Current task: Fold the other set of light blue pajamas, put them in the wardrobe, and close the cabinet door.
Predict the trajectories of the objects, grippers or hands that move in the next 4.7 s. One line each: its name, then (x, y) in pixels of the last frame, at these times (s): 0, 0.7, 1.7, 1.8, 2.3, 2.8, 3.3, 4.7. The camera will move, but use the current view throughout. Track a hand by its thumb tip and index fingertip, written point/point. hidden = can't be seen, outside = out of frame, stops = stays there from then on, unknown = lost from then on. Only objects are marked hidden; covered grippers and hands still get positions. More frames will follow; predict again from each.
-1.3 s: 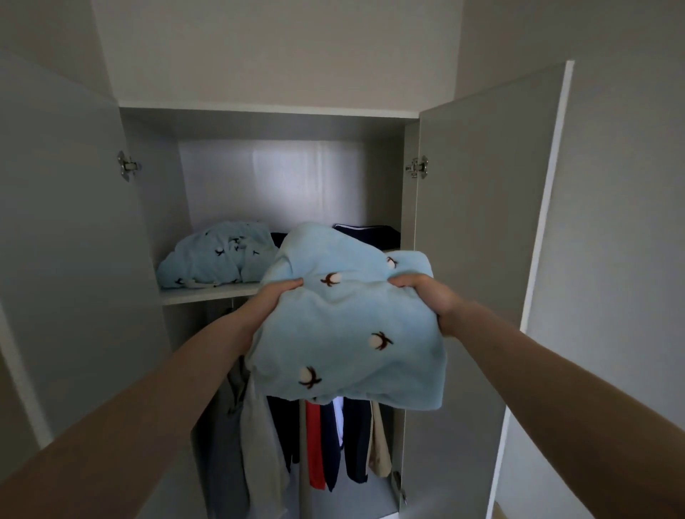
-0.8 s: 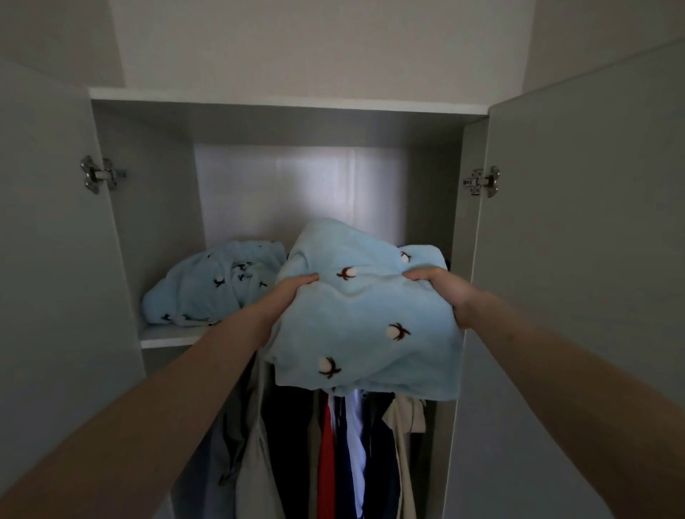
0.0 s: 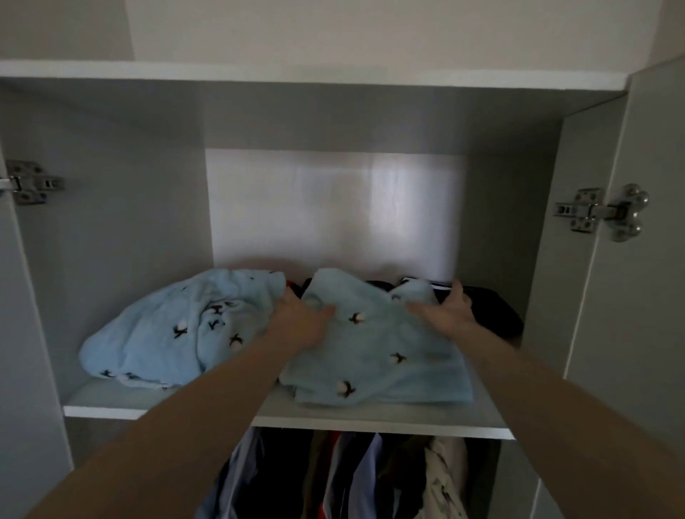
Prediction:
folded light blue patterned pajamas: (375, 342) (367, 335) (358, 362) (358, 362) (358, 362) (358, 362) (358, 362) hidden
white wardrobe door with black knob: (21, 375) (21, 375) (21, 375) outside (61, 411) (175, 365) (201, 337) (185, 348)
white wardrobe door with black knob: (637, 326) (637, 326) (637, 326) (637, 326) (637, 326) (637, 326) outside (449, 377)
left hand: (338, 303)/(293, 294) (338, 374)/(322, 335) unknown
right hand: (405, 303)/(447, 285) (384, 364)/(398, 344) unknown

